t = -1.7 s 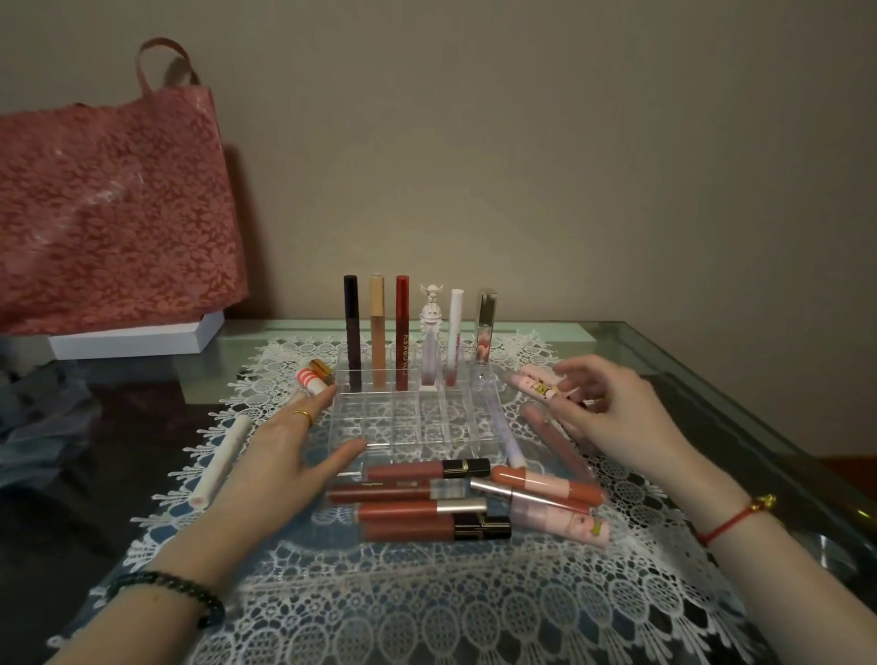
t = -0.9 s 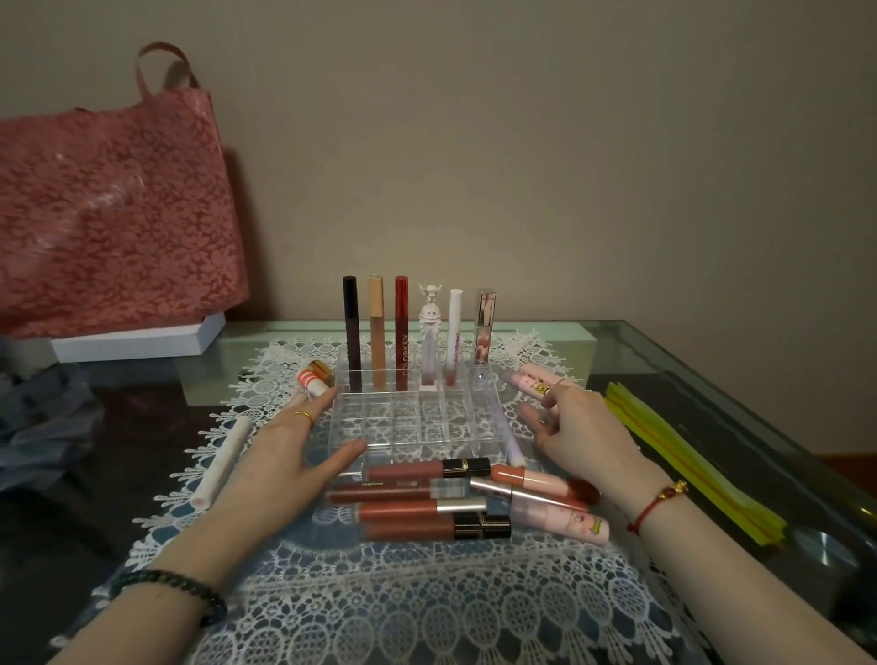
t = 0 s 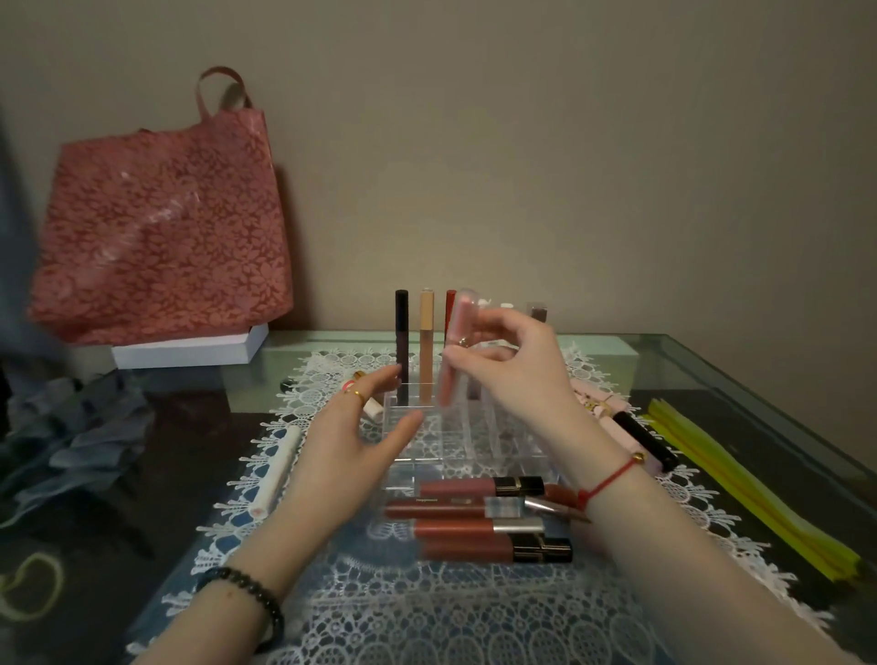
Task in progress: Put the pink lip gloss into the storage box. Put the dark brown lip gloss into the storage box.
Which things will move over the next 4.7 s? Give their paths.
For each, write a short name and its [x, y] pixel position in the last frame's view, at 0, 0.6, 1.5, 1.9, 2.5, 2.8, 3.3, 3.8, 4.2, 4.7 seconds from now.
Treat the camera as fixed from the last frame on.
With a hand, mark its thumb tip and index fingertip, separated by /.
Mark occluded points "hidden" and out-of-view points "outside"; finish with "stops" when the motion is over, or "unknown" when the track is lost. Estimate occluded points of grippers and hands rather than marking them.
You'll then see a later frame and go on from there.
pink lip gloss: [456, 347] [404, 351] [401, 364] [400, 371] stops
dark brown lip gloss with black cap: [495, 550] [495, 550] [495, 550] [495, 550] [495, 550] [495, 550] [493, 557] [470, 431] [453, 336] [433, 358]
left hand: [429, 414]/[407, 358] [408, 385]/[404, 364] [406, 387]/[400, 370] [395, 368]/[378, 345] [431, 489]/[443, 466] [451, 509]/[453, 484] [476, 586]/[481, 544] [461, 471]/[461, 434] [425, 398]/[409, 355] [428, 460]/[384, 384]
right hand: [441, 346]/[458, 315] [384, 358]/[406, 334] [387, 376]/[405, 344] [417, 340]/[435, 305] [507, 471]/[502, 446] [509, 503]/[504, 490] [509, 588]/[493, 532] [472, 447]/[478, 387] [439, 338]/[462, 299] [421, 352]/[433, 313]

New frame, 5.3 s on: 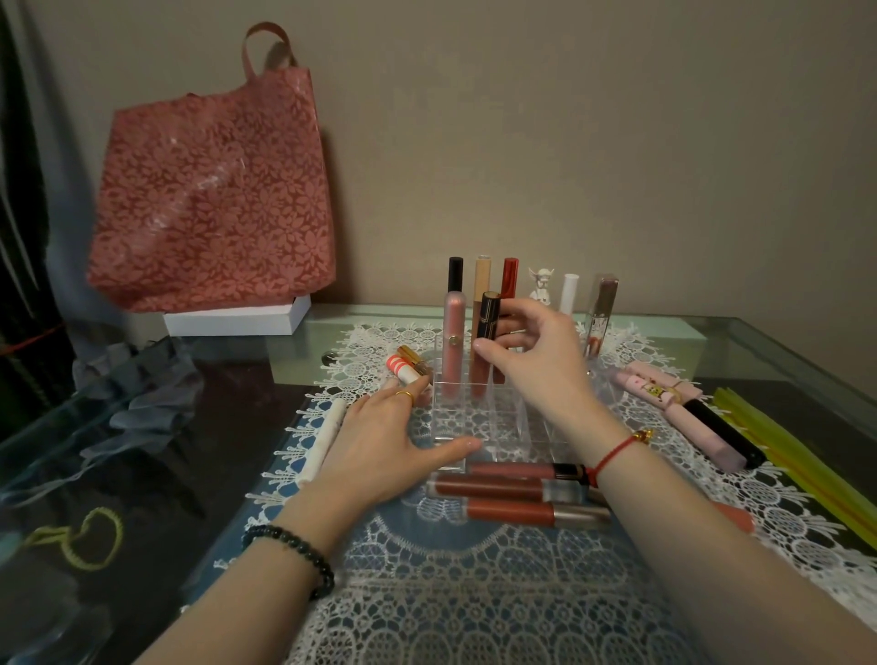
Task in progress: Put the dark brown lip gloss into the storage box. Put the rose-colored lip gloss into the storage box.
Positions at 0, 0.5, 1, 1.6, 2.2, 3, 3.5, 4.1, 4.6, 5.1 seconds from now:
rose lip gloss with black cap: [529, 470] [529, 470] [529, 470] [536, 471] [548, 481] [547, 403] [556, 309] [514, 339] [507, 345] [504, 344]
left hand: [481, 445]/[432, 366] [483, 443]/[431, 364] [482, 419]/[472, 376] [497, 474]/[508, 460] [513, 479]/[517, 474] [526, 456]/[526, 408] [490, 423]/[462, 352] [496, 456]/[443, 359] [497, 457]/[440, 355] [463, 413]/[402, 320]
right hand: [471, 337]/[489, 293] [469, 340]/[487, 301] [528, 352]/[533, 310] [569, 476]/[549, 456] [561, 490]/[539, 457] [560, 409]/[581, 344] [545, 309]/[562, 267] [505, 330]/[526, 289] [498, 339]/[516, 297] [506, 337]/[520, 300]

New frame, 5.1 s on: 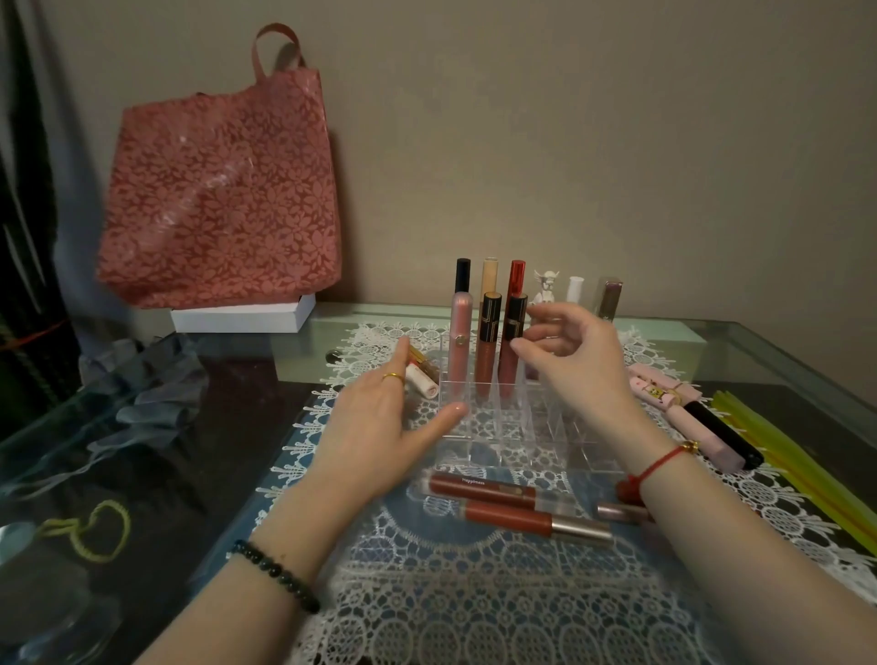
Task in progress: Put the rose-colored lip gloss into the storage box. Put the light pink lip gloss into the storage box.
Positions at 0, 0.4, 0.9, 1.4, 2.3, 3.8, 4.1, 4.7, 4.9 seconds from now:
light pink lip gloss with charm: [375, 452] [375, 452] [395, 424] [362, 328] [532, 400] [551, 332] [552, 331] stops
left hand: [471, 411]/[410, 319] [382, 382]/[371, 366] [396, 426]/[390, 407] [326, 336]/[336, 316] [488, 379]/[504, 349] [465, 413]/[447, 362] [466, 415]/[448, 361] [463, 404]/[448, 358] [410, 379]/[401, 337]
right hand: [511, 337]/[526, 301] [540, 361]/[548, 322] [549, 400]/[549, 364] [550, 398]/[542, 367] [507, 434]/[492, 380] [533, 354]/[540, 323] [534, 355]/[543, 318] [549, 345]/[558, 311] [554, 336]/[559, 299]

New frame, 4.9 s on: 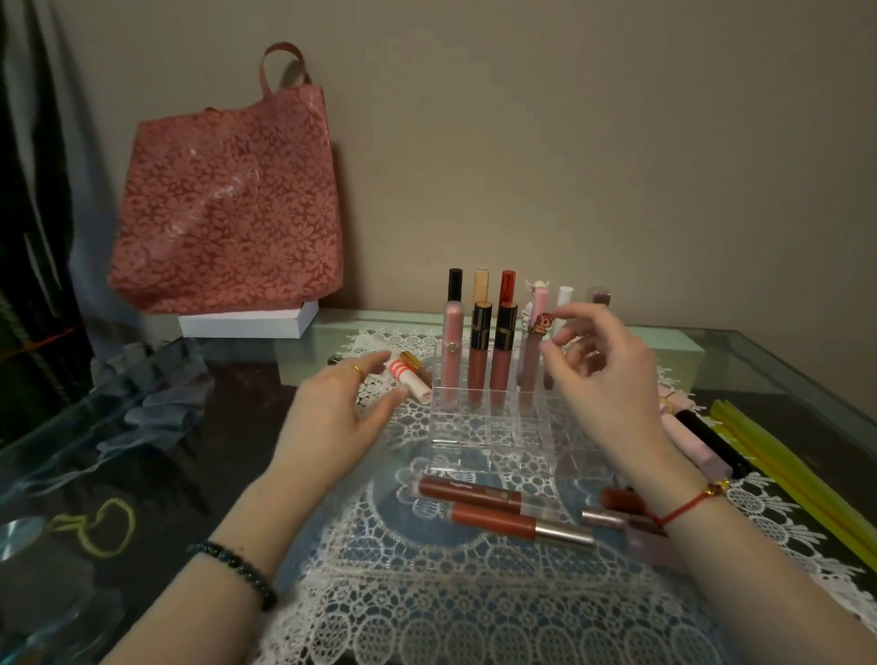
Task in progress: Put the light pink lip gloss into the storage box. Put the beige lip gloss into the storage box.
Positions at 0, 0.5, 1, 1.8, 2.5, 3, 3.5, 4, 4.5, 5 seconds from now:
beige lip gloss: hidden [381, 406] [371, 346] [572, 323] [568, 361] [562, 363] [559, 362] [563, 362] stops
left hand: [402, 385]/[394, 344] [379, 407]/[376, 399] [363, 353]/[357, 327] [472, 413]/[435, 349] [481, 447]/[440, 376] [481, 445]/[442, 378] [483, 445]/[444, 378] [483, 446]/[444, 379] [482, 445]/[444, 377] [441, 393]/[412, 349]
right hand: [542, 344]/[545, 309] [493, 404]/[481, 372] [488, 403]/[480, 372] [567, 325]/[570, 301] [568, 357]/[569, 318] [561, 360]/[561, 328] [559, 363]/[559, 331] [561, 364]/[560, 329] [564, 365]/[564, 328] [558, 321]/[560, 294]

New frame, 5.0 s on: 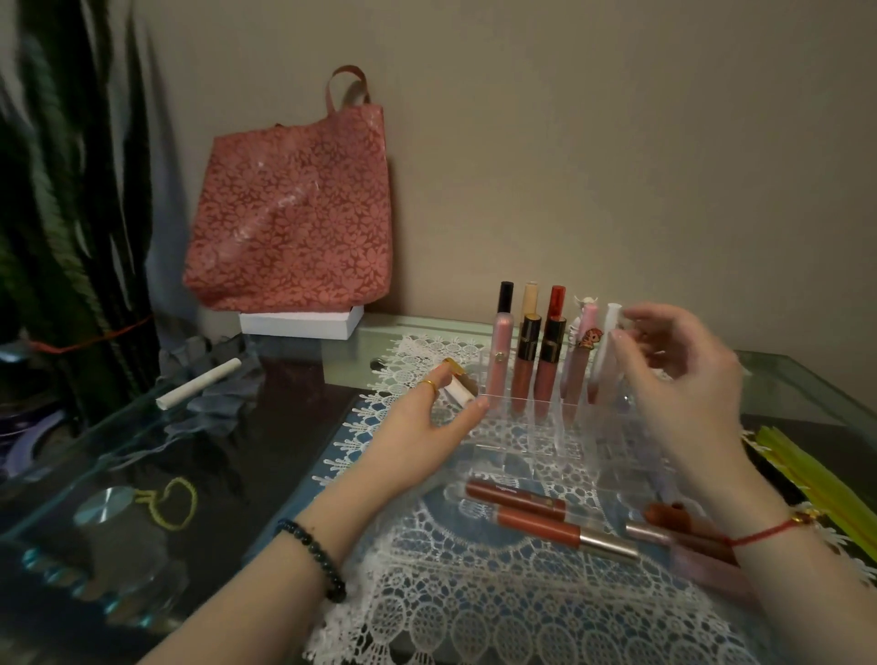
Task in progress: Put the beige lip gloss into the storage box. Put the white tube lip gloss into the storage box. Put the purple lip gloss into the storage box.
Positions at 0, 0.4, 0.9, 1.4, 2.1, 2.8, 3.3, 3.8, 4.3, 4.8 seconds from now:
white tube lip gloss: [199, 384] [213, 366] [205, 374] [417, 311] [610, 348] [652, 379] [641, 388] stops
left hand: [492, 399]/[462, 356] [251, 378]/[235, 345] [201, 376]/[209, 362] [430, 338]/[428, 303] [588, 390]/[588, 349] [526, 431]/[491, 367] [528, 435]/[487, 367] [534, 438]/[487, 370] [533, 438]/[489, 364] [532, 440]/[489, 360]
right hand: [610, 337]/[614, 311] [421, 417]/[408, 388] [424, 454]/[404, 430] [505, 388]/[502, 352] [589, 361]/[601, 334] [641, 379]/[649, 358] [634, 385]/[644, 358] [677, 357]/[684, 331] [642, 441]/[637, 421] [649, 467]/[644, 425]

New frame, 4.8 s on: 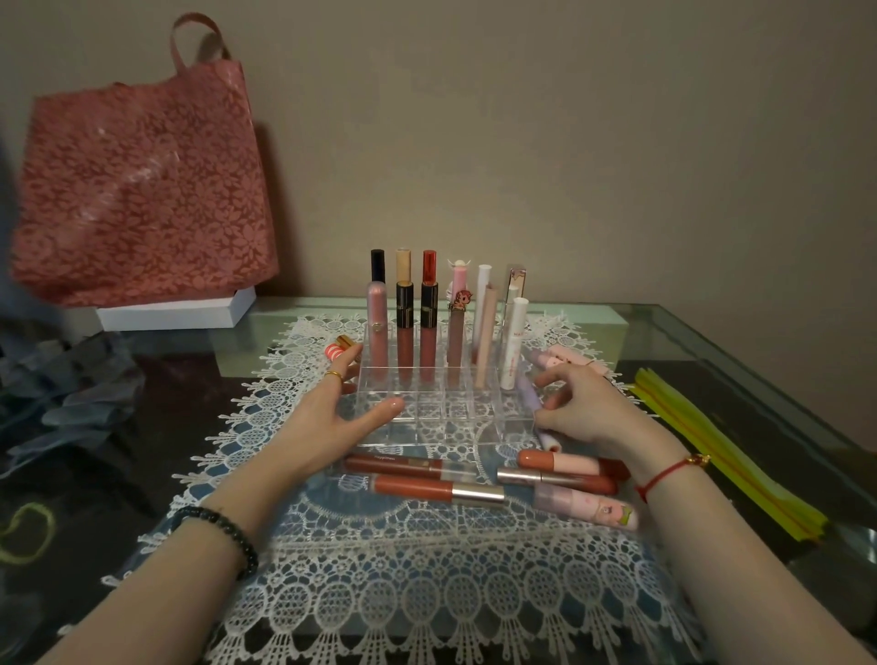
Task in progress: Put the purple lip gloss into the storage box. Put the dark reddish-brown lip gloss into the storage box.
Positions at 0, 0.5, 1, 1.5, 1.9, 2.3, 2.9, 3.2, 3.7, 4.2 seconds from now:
purple lip gloss: [537, 415] [553, 379] [437, 302] [364, 318] [367, 331] [367, 344] [370, 356] stops
left hand: [404, 406]/[367, 332] [396, 387]/[361, 327] [407, 362]/[408, 316] [377, 356]/[367, 318] [376, 363]/[372, 340] [378, 371]/[374, 350] [380, 373]/[377, 353] [374, 361]/[365, 333] [411, 460]/[424, 429] [422, 489]/[438, 451]
right hand: [527, 418]/[525, 379] [544, 384]/[547, 358] [435, 330]/[442, 273] [362, 325]/[364, 294] [366, 341]/[368, 314] [369, 352]/[369, 329] [371, 359]/[374, 333] [385, 346]/[390, 314] [424, 456]/[408, 416] [427, 498]/[414, 446]

